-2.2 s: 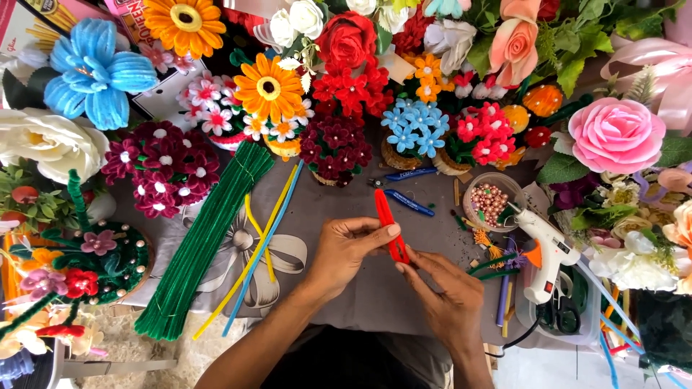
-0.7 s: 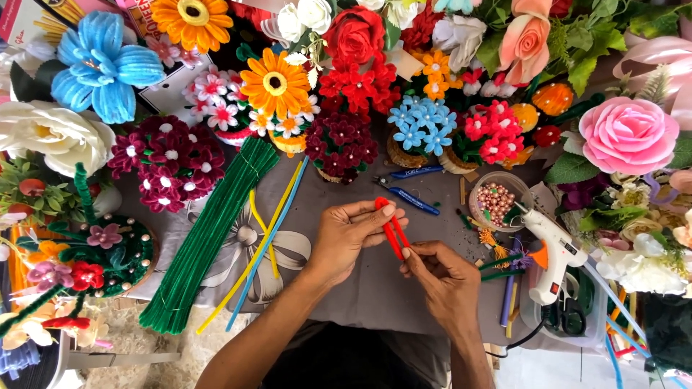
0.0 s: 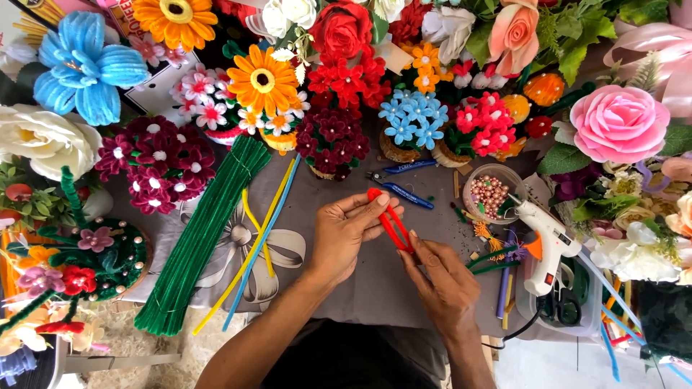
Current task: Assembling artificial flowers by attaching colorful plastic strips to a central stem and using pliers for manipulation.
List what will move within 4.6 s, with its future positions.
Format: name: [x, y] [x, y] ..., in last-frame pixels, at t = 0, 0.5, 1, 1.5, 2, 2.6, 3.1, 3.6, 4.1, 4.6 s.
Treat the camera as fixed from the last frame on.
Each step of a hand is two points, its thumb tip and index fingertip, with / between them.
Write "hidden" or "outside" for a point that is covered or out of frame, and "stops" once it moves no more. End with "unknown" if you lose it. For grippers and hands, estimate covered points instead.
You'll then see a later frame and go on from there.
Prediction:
folded red pipe cleaner: [391, 221] [389, 220] [390, 221] [392, 220] [391, 221] [398, 223] [400, 228] [405, 228] [399, 224] [395, 225]
left hand: [385, 201]/[392, 195] [385, 200]/[391, 195] [386, 201]/[393, 195] [386, 199]/[393, 195] [386, 200]/[391, 195] [395, 211]/[399, 199] [390, 211]/[397, 198] [390, 210]/[400, 196] [385, 207]/[396, 195] [382, 207]/[393, 195]
right hand: [403, 254]/[413, 234] [404, 254]/[410, 235] [406, 255]/[411, 240] [407, 253]/[415, 241] [405, 253]/[412, 243] [408, 246]/[411, 238] [411, 244]/[407, 240] [418, 241]/[414, 242] [409, 252]/[414, 247] [404, 255]/[409, 257]

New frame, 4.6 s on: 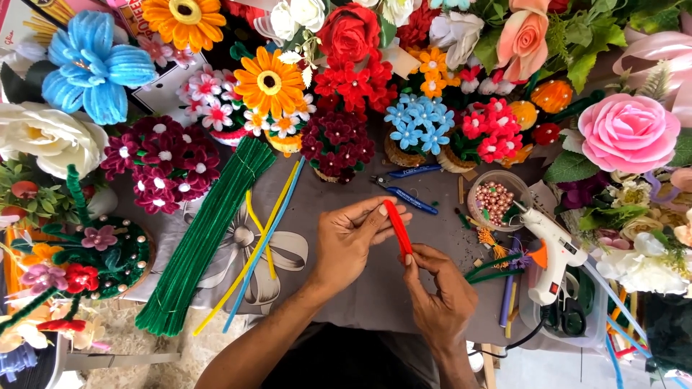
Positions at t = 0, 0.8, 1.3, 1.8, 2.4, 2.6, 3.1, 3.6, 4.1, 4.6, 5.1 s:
left hand: [386, 212]/[397, 199] [387, 211]/[400, 200] [398, 218]/[409, 206] [397, 219]/[407, 205] [399, 216]/[407, 206] [398, 214]/[406, 206] [388, 198]/[398, 195] [386, 199]/[395, 193] [395, 211]/[403, 201] [396, 217]/[404, 207] [394, 220]/[407, 208]
right hand: [407, 260]/[412, 262] [408, 259]/[414, 266] [414, 258]/[420, 265] [413, 260]/[417, 264] [412, 260]/[415, 260] [413, 259]/[416, 260] [408, 261]/[426, 243] [412, 254]/[422, 242] [422, 250]/[406, 253] [412, 261]/[405, 248] [415, 263]/[410, 248]

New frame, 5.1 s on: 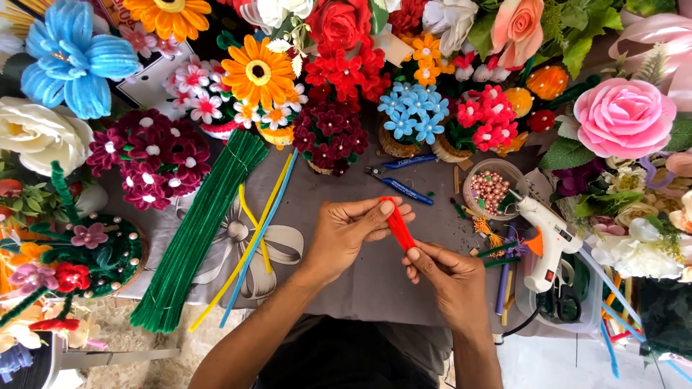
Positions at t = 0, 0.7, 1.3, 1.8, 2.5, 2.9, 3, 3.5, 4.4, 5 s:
folded red pipe cleaner: [398, 226] [400, 225] [392, 218] [389, 215] [388, 216] [388, 217] [390, 219] [389, 216] [383, 253] [385, 249]
left hand: [390, 211]/[403, 199] [397, 212]/[406, 200] [382, 197]/[392, 190] [381, 196]/[391, 189] [383, 198]/[391, 192] [383, 200]/[392, 193] [382, 199]/[391, 192] [381, 197]/[389, 191] [399, 241]/[403, 211] [405, 241]/[404, 229]
right hand: [412, 254]/[407, 239] [411, 255]/[409, 239] [402, 257]/[420, 228] [403, 247]/[414, 234] [406, 249]/[410, 238] [404, 250]/[412, 238] [404, 250]/[416, 237] [406, 249]/[414, 239] [411, 239]/[406, 222] [407, 232]/[404, 233]

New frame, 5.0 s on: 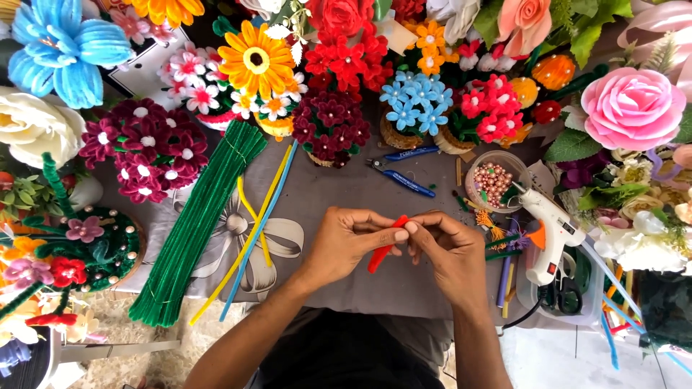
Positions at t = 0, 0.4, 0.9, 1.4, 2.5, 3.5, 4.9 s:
folded red pipe cleaner: [386, 243] [390, 237] [405, 221] [420, 223] [406, 219] [408, 228] [398, 224]
left hand: [407, 235]/[406, 223] [409, 223]/[410, 215] [407, 238]/[406, 229] [416, 245]/[412, 232] [398, 214]/[404, 200] [393, 208]/[398, 197] [387, 200]/[391, 188]
right hand: [409, 226]/[405, 227] [413, 211]/[410, 212] [428, 198]/[424, 203] [448, 202]/[445, 206] [417, 246]/[420, 241] [424, 243]/[426, 244] [409, 246]/[410, 247]

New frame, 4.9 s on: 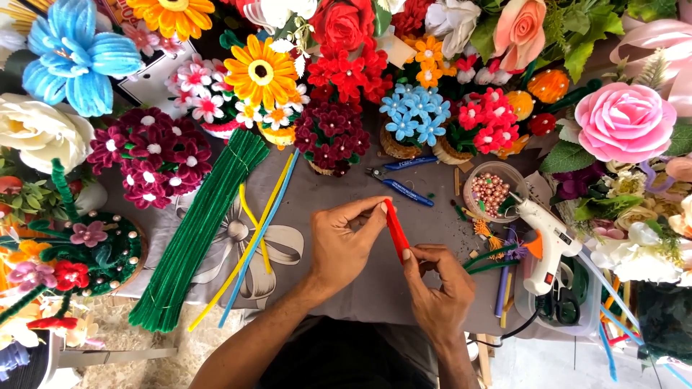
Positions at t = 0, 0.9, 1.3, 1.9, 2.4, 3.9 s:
folded red pipe cleaner: [397, 231] [393, 225] [391, 223] [385, 223] [380, 226] [373, 248]
left hand: [385, 207]/[390, 196] [377, 200]/[382, 187] [372, 203]/[378, 188] [370, 208]/[382, 193] [364, 204]/[378, 198] [389, 255]/[399, 247]
right hand: [407, 253]/[408, 254] [406, 258]/[415, 238] [396, 255]/[405, 232] [400, 255]/[406, 238] [394, 260]/[400, 245] [400, 268]/[400, 243]

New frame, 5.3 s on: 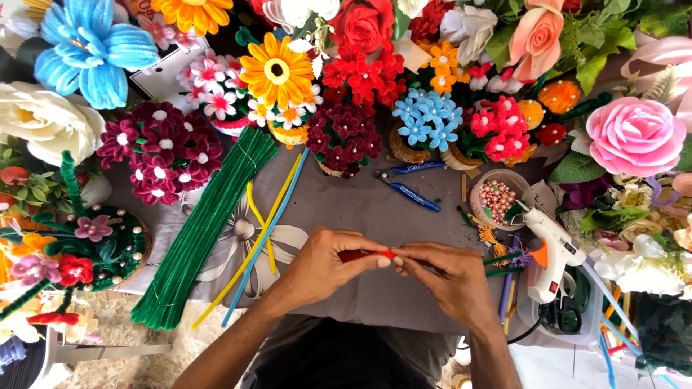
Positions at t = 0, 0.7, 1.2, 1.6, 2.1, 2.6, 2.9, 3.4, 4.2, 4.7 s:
folded red pipe cleaner: [367, 255] [348, 240] [357, 225] [383, 213] [384, 216] [384, 218] [386, 222] [383, 224] [375, 235] [375, 233]
blue-handled cutting pliers: [411, 182] [405, 179] [425, 230] [422, 251] [422, 248] [421, 249] [421, 248] [420, 249] [420, 259] [420, 260]
left hand: [386, 258]/[393, 251] [362, 241]/[370, 237] [374, 224]/[378, 208] [400, 215]/[402, 198] [400, 217]/[401, 200] [400, 219]/[401, 206] [397, 209]/[403, 211] [394, 208]/[400, 217] [386, 219]/[398, 224] [391, 229]/[396, 223]
right hand: [401, 264]/[395, 248] [406, 201]/[412, 195] [442, 240]/[417, 232] [441, 253]/[406, 257] [440, 251]/[408, 257] [439, 246]/[414, 258] [435, 249]/[412, 258] [434, 249]/[407, 256] [433, 252]/[404, 261] [431, 254]/[409, 269]

